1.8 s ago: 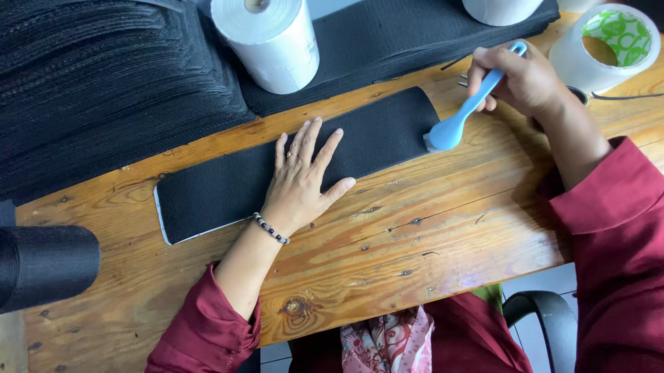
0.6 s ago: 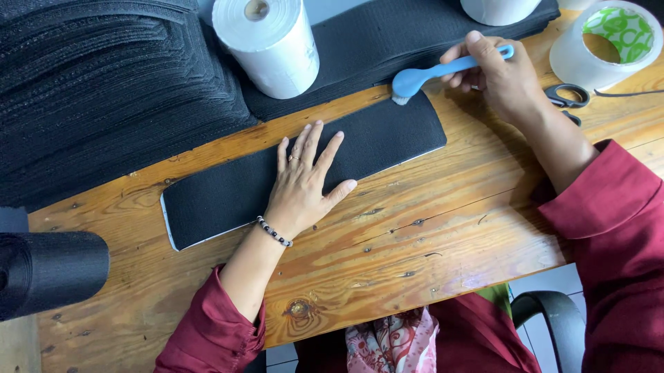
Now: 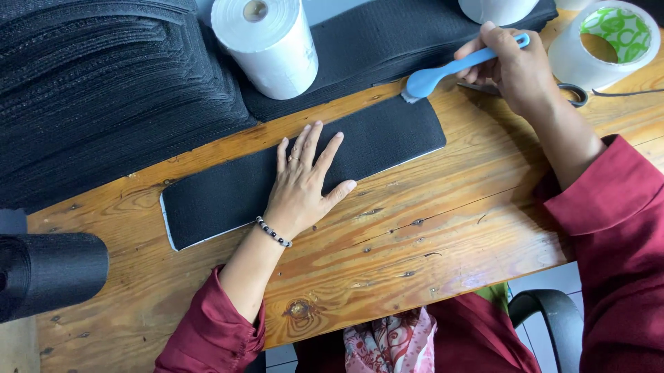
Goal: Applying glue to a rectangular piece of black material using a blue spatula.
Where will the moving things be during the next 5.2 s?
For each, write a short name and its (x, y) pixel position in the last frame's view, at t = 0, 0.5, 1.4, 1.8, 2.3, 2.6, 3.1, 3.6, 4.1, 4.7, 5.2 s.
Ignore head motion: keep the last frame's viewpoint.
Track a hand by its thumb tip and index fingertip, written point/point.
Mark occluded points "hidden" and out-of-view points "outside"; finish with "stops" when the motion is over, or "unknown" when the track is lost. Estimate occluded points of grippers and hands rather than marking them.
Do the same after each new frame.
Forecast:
blue long-handled brush (spatula): (459, 66) (456, 75) (447, 120) (477, 96) (444, 101) (423, 93) (447, 67) (457, 67) (434, 82) (437, 81) (419, 97)
right hand: (485, 22)/(459, 57) (475, 32)/(455, 64) (445, 77)/(439, 115) (483, 46)/(474, 83) (454, 59)/(439, 92) (441, 65)/(421, 87) (473, 29)/(446, 59) (482, 25)/(456, 57) (451, 45)/(431, 76) (454, 43)/(434, 73) (436, 61)/(416, 91)

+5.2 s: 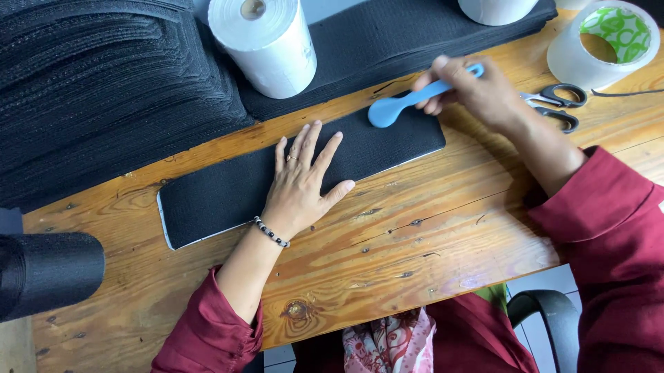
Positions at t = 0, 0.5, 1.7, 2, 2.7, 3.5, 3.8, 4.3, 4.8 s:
blue long-handled brush (spatula): (419, 96) (417, 97) (429, 141) (467, 95) (413, 100) (439, 80) (413, 99) (437, 79) (458, 69)
right hand: (435, 60)/(416, 90) (434, 65)/(414, 92) (418, 103)/(423, 137) (475, 44)/(463, 82) (431, 67)/(410, 97) (460, 38)/(436, 72) (429, 70)/(407, 95) (455, 41)/(433, 74) (485, 24)/(458, 59)

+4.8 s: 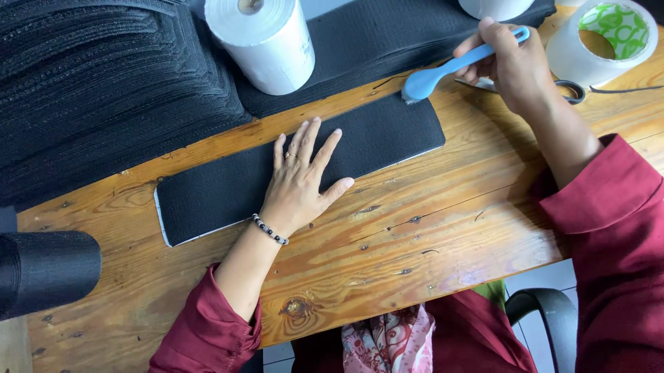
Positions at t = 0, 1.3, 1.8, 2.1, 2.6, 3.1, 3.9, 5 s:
blue long-handled brush (spatula): (458, 64) (435, 125) (428, 83) (438, 72) (428, 87) (431, 83) (440, 72) (449, 80)
right hand: (484, 19)/(457, 55) (430, 85)/(428, 122) (453, 44)/(423, 80) (463, 30)/(434, 64) (447, 45)/(425, 79) (451, 40)/(425, 76) (465, 29)/(435, 63) (467, 32)/(445, 71)

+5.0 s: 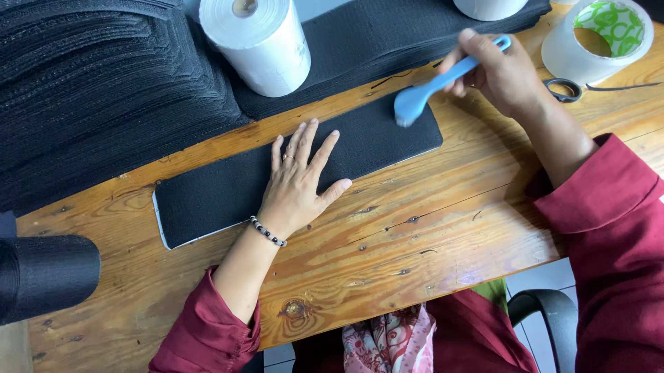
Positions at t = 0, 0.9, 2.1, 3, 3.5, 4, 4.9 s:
blue long-handled brush (spatula): (446, 80) (455, 95) (467, 84) (448, 63) (416, 90) (407, 98) (441, 118)
right hand: (463, 31)/(442, 70) (461, 45)/(450, 85) (475, 34)/(461, 75) (473, 20)/(445, 56) (434, 54)/(410, 86) (421, 66)/(400, 95) (436, 75)/(432, 116)

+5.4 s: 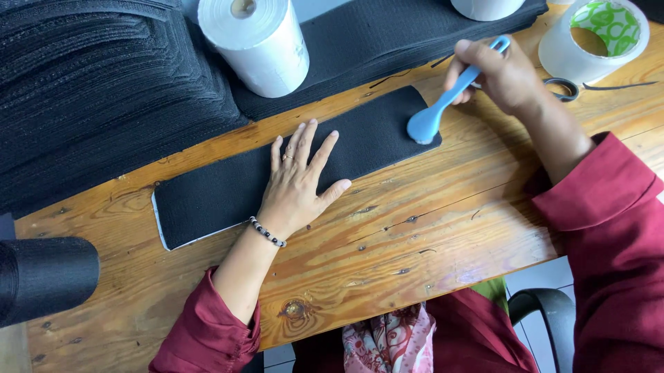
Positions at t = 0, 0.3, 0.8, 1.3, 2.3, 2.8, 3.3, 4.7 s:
blue long-handled brush (spatula): (453, 93) (425, 93) (428, 104) (446, 106) (450, 79) (408, 103) (395, 111) (452, 70)
right hand: (457, 46)/(447, 84) (436, 53)/(417, 91) (433, 58)/(419, 98) (445, 60)/(439, 102) (459, 43)/(442, 79) (420, 74)/(404, 101) (403, 93)/(389, 108) (464, 36)/(445, 67)

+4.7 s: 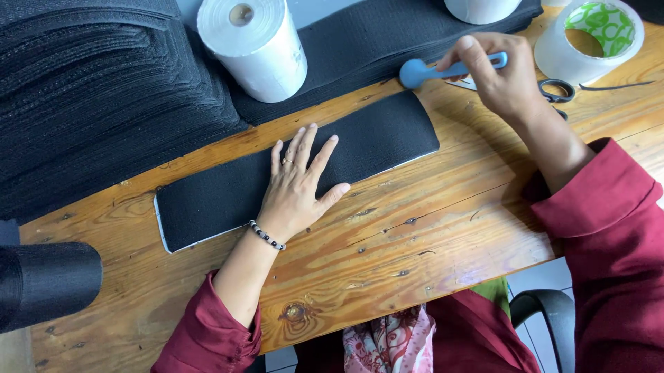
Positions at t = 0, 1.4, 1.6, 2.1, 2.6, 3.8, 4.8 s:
blue long-handled brush (spatula): (448, 70) (403, 108) (457, 71) (457, 95) (447, 79) (480, 50) (461, 63)
black rectangular fabric strip: (297, 172) (297, 172) (297, 172) (297, 172) (295, 175) (277, 174) (250, 178)
left hand: (347, 187)/(335, 139) (347, 186)/(335, 138) (346, 187)/(334, 138) (347, 187)/(335, 139) (346, 188)/(334, 140) (323, 195)/(318, 146) (290, 160)/(284, 130)
right hand: (459, 37)/(442, 68) (416, 81)/(401, 105) (477, 22)/(458, 61) (464, 43)/(454, 84) (470, 28)/(447, 72) outside/(476, 43) (486, 12)/(455, 55)

